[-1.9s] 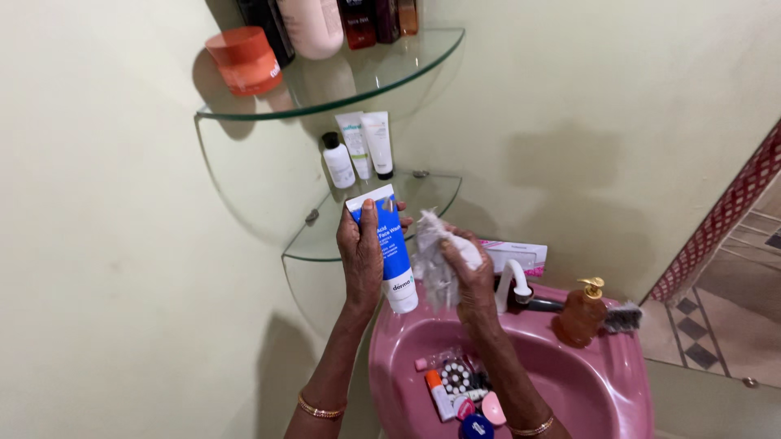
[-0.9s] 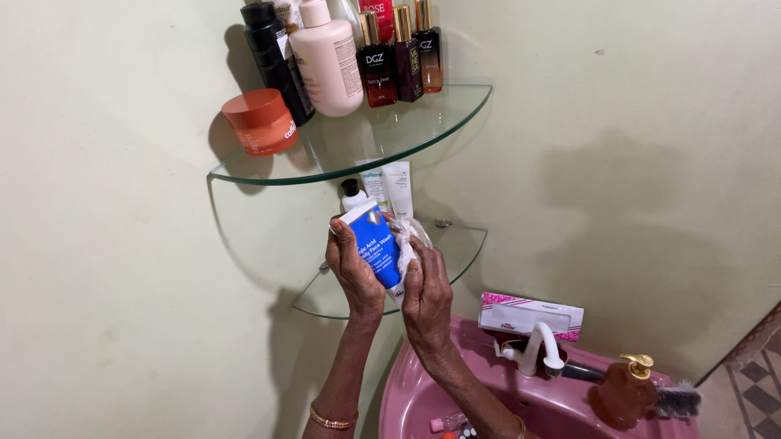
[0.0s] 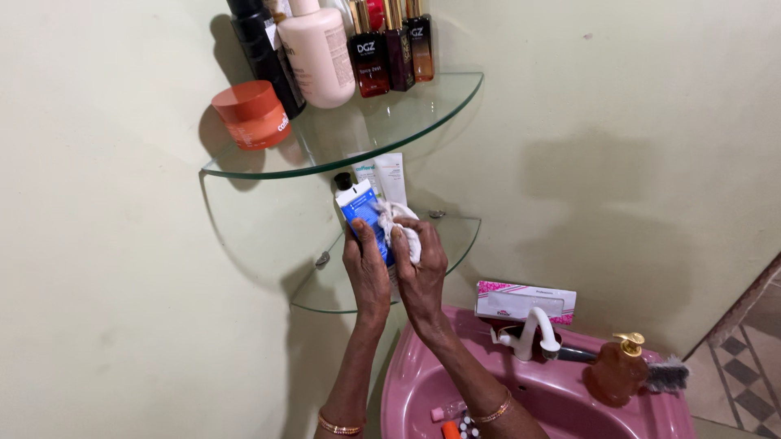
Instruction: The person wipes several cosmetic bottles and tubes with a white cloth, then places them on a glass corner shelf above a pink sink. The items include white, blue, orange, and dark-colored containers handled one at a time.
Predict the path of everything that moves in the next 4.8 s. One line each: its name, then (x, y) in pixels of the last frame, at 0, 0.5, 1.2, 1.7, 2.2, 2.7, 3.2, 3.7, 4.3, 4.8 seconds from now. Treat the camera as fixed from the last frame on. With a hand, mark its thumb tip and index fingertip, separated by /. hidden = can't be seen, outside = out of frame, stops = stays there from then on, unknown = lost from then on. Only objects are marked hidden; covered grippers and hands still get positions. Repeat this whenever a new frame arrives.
blue and white face wash tube: (369, 224) (365, 240) (353, 243) (364, 243) (349, 226) (346, 216) (337, 239) (344, 251) (356, 258) (327, 223)
white cloth: (400, 229) (385, 208) (393, 284) (405, 271) (359, 244) (341, 242) (364, 274) (405, 269) (390, 280) (411, 420)
left hand: (359, 225)/(372, 217) (368, 250)/(382, 237) (310, 227)/(351, 210) (356, 229)/(344, 209) (321, 245)/(349, 223) (297, 254)/(337, 217) (301, 225)/(328, 217) (307, 226)/(329, 216) (310, 240)/(335, 226) (302, 201)/(316, 207)
right hand: (398, 238)/(400, 226) (377, 220)/(381, 192) (401, 261)/(393, 254) (409, 241)/(394, 244) (364, 271)/(361, 233) (353, 272)/(336, 239) (363, 300)/(354, 279) (432, 249)/(407, 248) (405, 242)/(385, 246) (401, 410)/(403, 401)

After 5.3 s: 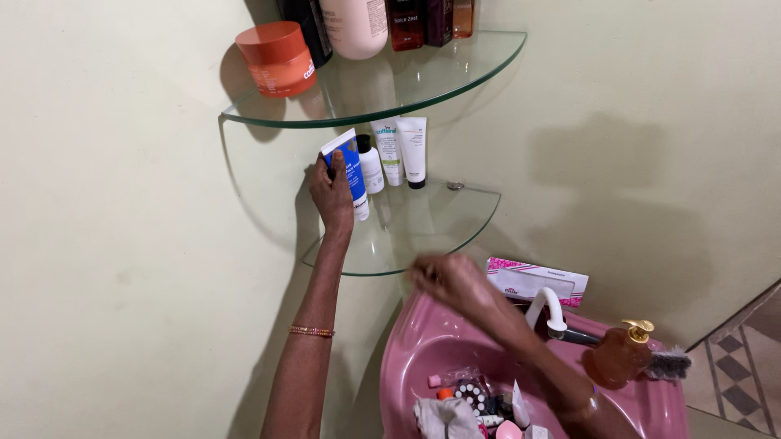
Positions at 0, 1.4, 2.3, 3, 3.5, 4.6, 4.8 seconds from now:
blue and white face wash tube: (351, 176) (347, 160) hidden hidden (338, 168) stops
white cloth: (447, 418) (447, 418) (455, 415) (555, 405) (495, 334) (479, 248) (438, 226)
clear bottle with pink cap: (453, 378) (453, 378) (460, 368) (475, 359) (463, 365) (425, 274) (418, 244)
left hand: (338, 150)/(343, 158) (364, 170)/(344, 186) (436, 380)/(437, 373) (462, 365)/(454, 349) (445, 350)/(434, 322) (406, 230)/(404, 217) (380, 211)/(397, 190)
right hand: (419, 277)/(418, 277) (385, 209)/(387, 186) outside/(444, 424) (576, 424)/(577, 391) (490, 343)/(498, 312) (508, 194)/(484, 213) (455, 205)/(437, 186)

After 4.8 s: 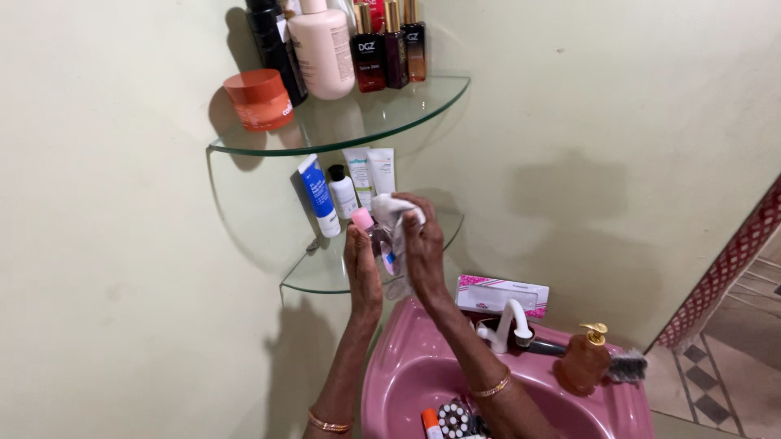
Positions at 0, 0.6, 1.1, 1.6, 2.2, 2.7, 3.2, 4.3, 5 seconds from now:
white cloth: (398, 232) (348, 242) (374, 247) (352, 198) (366, 233) (346, 205) (393, 222) (369, 209) (369, 215)
clear bottle with pink cap: (379, 244) (335, 219) (342, 225) (344, 225) (347, 225) (348, 199) (327, 211) (345, 211) (348, 212)
left hand: (352, 226)/(367, 209) (313, 213)/(337, 204) (339, 203)/(354, 200) (334, 234)/(362, 214) (334, 209)/(360, 215) (317, 218)/(352, 204) (315, 186)/(327, 185) (347, 196)/(351, 194) (330, 182)/(359, 178)
right hand: (413, 216)/(399, 202) (342, 274)/(334, 253) (381, 237)/(389, 222) (350, 222)/(350, 198) (404, 213)/(380, 227) (339, 220)/(344, 206) (414, 210)/(412, 195) (363, 212)/(371, 204) (351, 241)/(379, 204)

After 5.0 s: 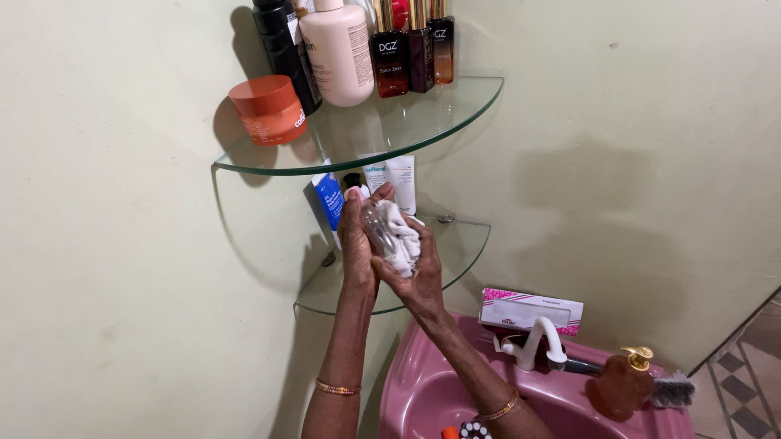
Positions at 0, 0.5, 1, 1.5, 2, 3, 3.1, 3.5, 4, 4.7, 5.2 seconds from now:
white cloth: (400, 238) (389, 225) (361, 232) (381, 242) (369, 252) (413, 255) (409, 253) (408, 227) (397, 233) (411, 236) (394, 196)
clear bottle with pink cap: (372, 228) (361, 230) (359, 215) (375, 229) (368, 222) (378, 221) (375, 218) (380, 211) (370, 212) (389, 209) (376, 199)
left hand: (353, 196)/(384, 190) (351, 216)/(352, 200) (341, 226)/(362, 210) (331, 222)/(365, 202) (337, 211)/(368, 200) (368, 190)/(368, 179) (365, 185)/(365, 173) (386, 194)/(368, 181) (383, 176)/(356, 184) (398, 201)/(379, 176) (387, 208)/(380, 178)
right hand: (377, 262)/(407, 220) (380, 240)/(388, 211) (360, 259)/(356, 230) (373, 261)/(372, 248) (371, 265)/(366, 257) (413, 219)/(398, 215) (414, 219)/(399, 217) (401, 215)/(412, 201) (392, 260)/(380, 236) (421, 213)/(420, 205) (397, 189)/(401, 184)

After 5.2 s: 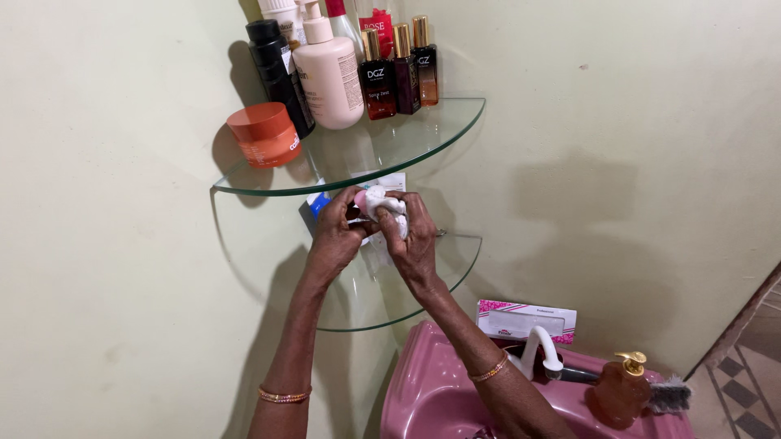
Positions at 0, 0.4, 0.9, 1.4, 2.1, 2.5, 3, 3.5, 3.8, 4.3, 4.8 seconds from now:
white cloth: (387, 213) (398, 240) (394, 275) (394, 275) (394, 275) (394, 275) (394, 275) (394, 275) (394, 275) (394, 275) (377, 273)
clear bottle with pink cap: (371, 217) (357, 215) (400, 213) (428, 213) (418, 216) stops
white bottle with orange cap: outside outside outside outside outside outside outside (450, 427) (454, 409) (454, 399) (346, 314)
left hand: (381, 226)/(374, 197) (353, 216)/(339, 191) (400, 212)/(392, 177) (405, 249)/(395, 242) (403, 260)/(375, 242) (456, 426)/(453, 421) outside outside/(434, 426) outside/(436, 417) (464, 423)/(419, 385) (356, 293)/(317, 259)
right hand: (390, 207)/(394, 202) (398, 210)/(393, 213) (415, 246)/(422, 213) (421, 235)/(441, 225) (438, 244)/(449, 228) (478, 400)/(482, 393) outside/(473, 419) (465, 427)/(460, 414) (460, 401)/(453, 389) (446, 404)/(444, 369) (369, 257)/(363, 244)

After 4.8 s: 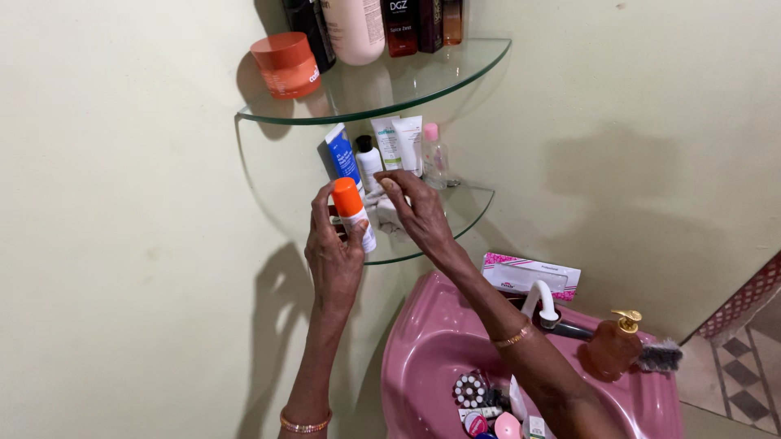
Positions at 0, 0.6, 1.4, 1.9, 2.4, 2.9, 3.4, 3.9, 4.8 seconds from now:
white cloth: (387, 210) (382, 178) (413, 177) (399, 216) (398, 224) (373, 184) (397, 210) (408, 232) (392, 198)
white bottle with orange cap: (354, 215) (367, 192) (396, 185) (350, 196) (369, 202) (363, 187) (345, 198) (350, 202) (357, 183)
left hand: (366, 219)/(332, 182) (375, 209)/(352, 169) (386, 199)/(364, 171) (360, 199)/(332, 166) (379, 203)/(361, 178) (365, 196)/(359, 174) (342, 194)/(331, 174) (358, 198)/(345, 180) (356, 182)/(350, 163)
right hand: (380, 189)/(375, 179) (387, 196)/(392, 176) (438, 174)/(418, 170) (402, 209)/(396, 207) (406, 227)/(396, 221) (382, 226)/(379, 177) (406, 213)/(400, 192) (396, 227)/(393, 210) (380, 199)/(385, 175)

